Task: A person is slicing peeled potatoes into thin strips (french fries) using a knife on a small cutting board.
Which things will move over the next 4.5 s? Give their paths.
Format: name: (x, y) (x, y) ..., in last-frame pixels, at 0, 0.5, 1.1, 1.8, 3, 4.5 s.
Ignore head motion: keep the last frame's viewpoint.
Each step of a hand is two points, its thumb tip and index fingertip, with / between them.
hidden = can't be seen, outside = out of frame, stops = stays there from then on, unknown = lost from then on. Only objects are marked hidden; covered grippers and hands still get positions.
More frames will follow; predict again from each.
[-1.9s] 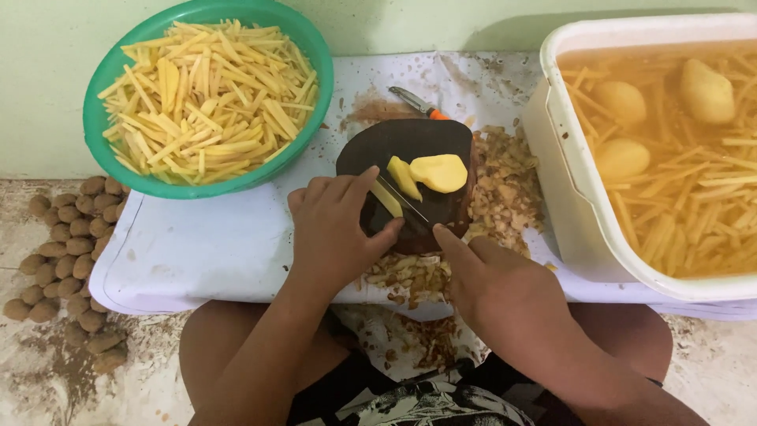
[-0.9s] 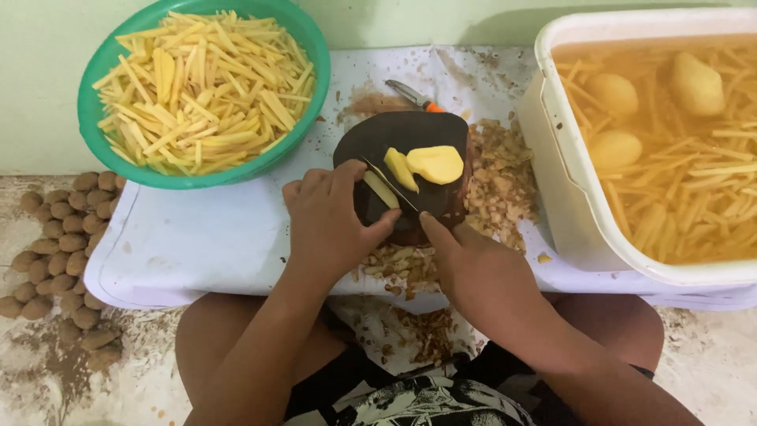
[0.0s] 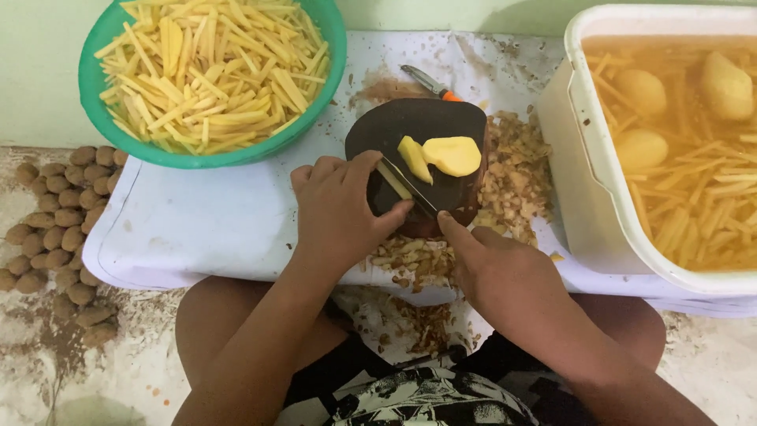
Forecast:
black-handled kitchen knife: (421, 196) (422, 184) (413, 191) (445, 221) (479, 199) outside
peeled potato slice: (394, 181) (395, 180) (393, 184) (407, 189) (405, 193) hidden
left hand: (405, 206)/(376, 157) (410, 198)/(385, 176) (400, 204)/(378, 175) (403, 205)/(377, 161) (379, 182)/(379, 189) (669, 50)/(755, 30)
right hand: (460, 265)/(449, 212) (459, 253)/(445, 204) (455, 257)/(440, 209) (491, 286)/(470, 239) (516, 265)/(510, 215) outside

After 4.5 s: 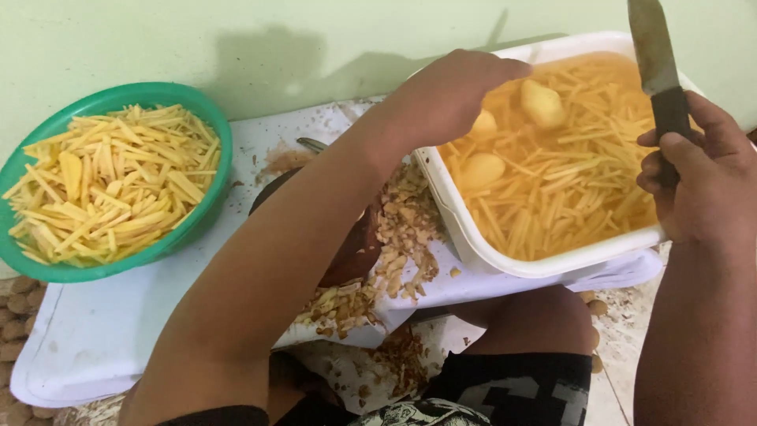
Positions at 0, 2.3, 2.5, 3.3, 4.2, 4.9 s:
black-handled kitchen knife: (662, 83) hidden (638, 132) (314, 265) (297, 260) (294, 261)
peeled potato slice: hidden (265, 195) (281, 231) (271, 248) stops
left hand: (469, 91)/(521, 66) (258, 209)/(255, 188) (269, 242)/(267, 232) (271, 264)/(268, 257) (275, 259)/(272, 250) (277, 262)/(260, 226)

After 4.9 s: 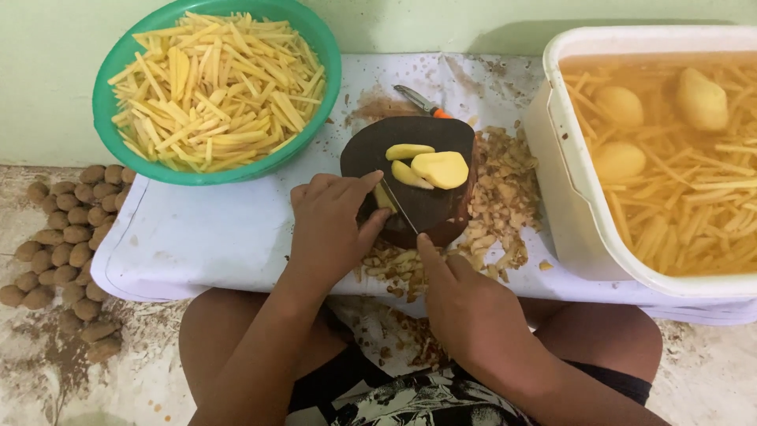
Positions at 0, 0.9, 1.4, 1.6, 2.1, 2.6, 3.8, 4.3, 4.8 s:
black-handled kitchen knife: (406, 217) (401, 212) (404, 207) (403, 203) (400, 212) (392, 210) (437, 226) (429, 241) (443, 240)
peeled potato slice: (383, 198) (381, 196) (380, 196) (381, 196) (385, 195) (383, 193) (386, 200) (390, 197) (407, 184)
left hand: (386, 215)/(379, 174) (384, 215)/(370, 174) (385, 208)/(371, 186) (389, 209)/(379, 196) (378, 212)/(381, 195) (377, 212)/(373, 203) (373, 218)/(372, 212) (387, 218)/(383, 208) (391, 223)/(394, 196)
right hand: (435, 292)/(425, 236) (425, 282)/(424, 232) (433, 265)/(426, 220) (428, 266)/(422, 218) (423, 278)/(422, 229) (421, 281)/(412, 229) (464, 276)/(461, 236) (458, 284)/(447, 250) (482, 287)/(464, 252)

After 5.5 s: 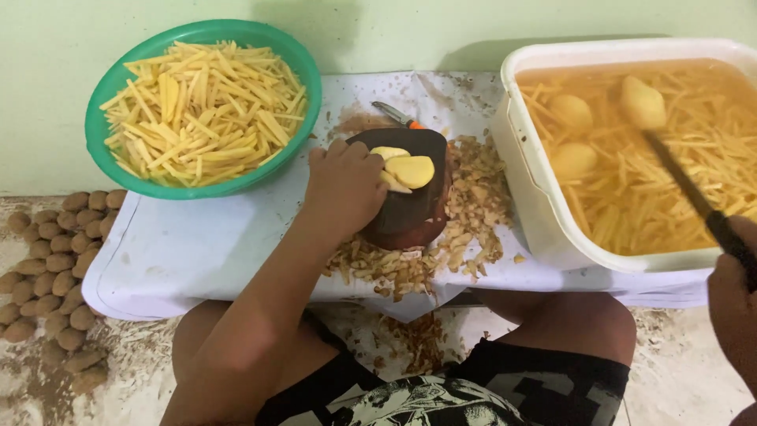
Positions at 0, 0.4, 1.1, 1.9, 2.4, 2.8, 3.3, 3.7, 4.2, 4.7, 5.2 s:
black-handled kitchen knife: (698, 199) (664, 196) (402, 217) (392, 208) (398, 199) (395, 205) stops
peeled potato slice: (394, 182) (378, 193) (372, 193) (372, 191) (379, 187) (376, 187) (370, 183) (372, 183) (367, 188) (369, 195) (365, 194)
left hand: (379, 182)/(374, 168) (366, 205)/(364, 191) (362, 200)/(363, 190) (365, 203)/(365, 191) (373, 195)/(368, 186) (370, 199)/(368, 191) (366, 199)/(365, 192) (366, 201)/(363, 187) (363, 202)/(362, 199) (352, 198)/(360, 185) (351, 193)/(360, 189)
right hand: (730, 261)/(716, 233) (692, 275)/(701, 229) (432, 267)/(426, 223) (422, 268)/(414, 221) (422, 251)/(417, 208) (426, 267)/(419, 217) (422, 259)/(424, 218) (427, 261)/(426, 219) (423, 262)/(419, 220) (430, 267)/(415, 222) (424, 260)/(422, 215)

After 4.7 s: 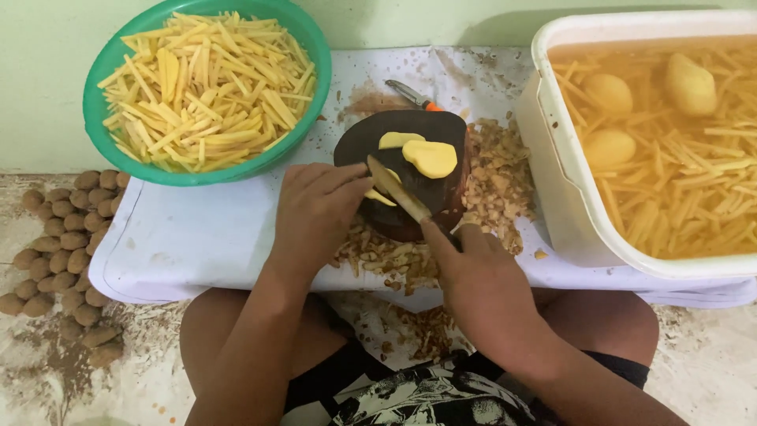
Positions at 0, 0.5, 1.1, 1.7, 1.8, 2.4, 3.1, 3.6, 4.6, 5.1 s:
black-handled kitchen knife: (412, 204) (408, 200) (390, 207) (391, 210) (398, 207) (423, 198) (421, 199) (417, 196) (436, 208) (430, 223)
peeled potato slice: (380, 194) (379, 191) (374, 185) (377, 188) (378, 182) (395, 176) (396, 177) (398, 178) (383, 181) (389, 179)
left hand: (361, 192)/(371, 179) (360, 186)/(370, 181) (363, 200)/(364, 189) (364, 199)/(363, 191) (371, 196)/(366, 191) (391, 193)/(391, 176) (390, 190)/(392, 179) (392, 190)/(394, 177) (370, 198)/(370, 191) (383, 190)/(379, 180)
right hand: (444, 266)/(429, 218) (438, 259)/(437, 211) (421, 273)/(413, 223) (424, 278)/(411, 223) (435, 259)/(423, 217) (451, 261)/(446, 213) (447, 264)/(443, 214) (442, 263)/(437, 212) (473, 261)/(460, 219) (466, 250)/(448, 224)

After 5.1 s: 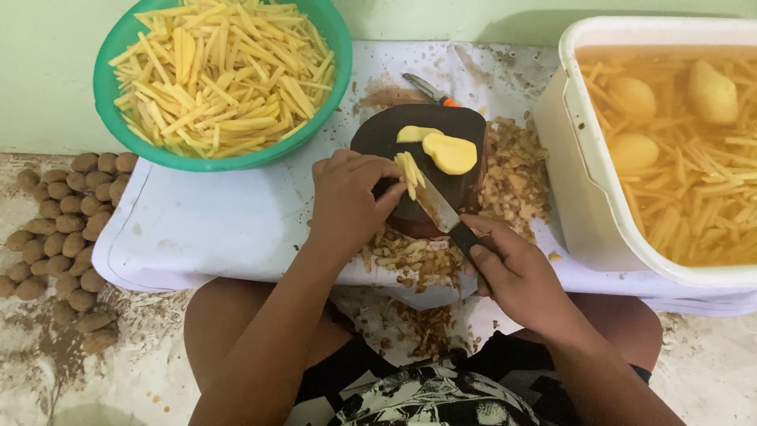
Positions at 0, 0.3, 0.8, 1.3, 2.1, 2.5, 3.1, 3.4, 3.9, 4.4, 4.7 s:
black-handled kitchen knife: (447, 220) (457, 222) outside outside (445, 201) (440, 191) (432, 189) (436, 187) (456, 179) (441, 181) (442, 183)
peeled potato slice: (409, 173) (419, 169) (736, 102) hidden hidden hidden hidden hidden hidden hidden hidden
peeled potato slice: (418, 134) (418, 134) (429, 132) (414, 133) (409, 171) (409, 170) (413, 173) (414, 176) (418, 169) (418, 175) (418, 177)
left hand: (403, 184)/(399, 174) (410, 182)/(410, 176) (415, 135)/(423, 116) (395, 144)/(397, 123) (417, 189)/(399, 165) (414, 194)/(400, 163) (414, 193)/(400, 163) (416, 196)/(403, 159) (427, 187)/(407, 159) stops
right hand: (483, 249)/(464, 222) (497, 254)/(473, 226) outside outside (471, 251)/(465, 208) (469, 252)/(467, 203) (464, 253)/(459, 204) (461, 244)/(463, 201) (482, 227)/(477, 190) (469, 239)/(461, 195) (469, 233)/(463, 195)

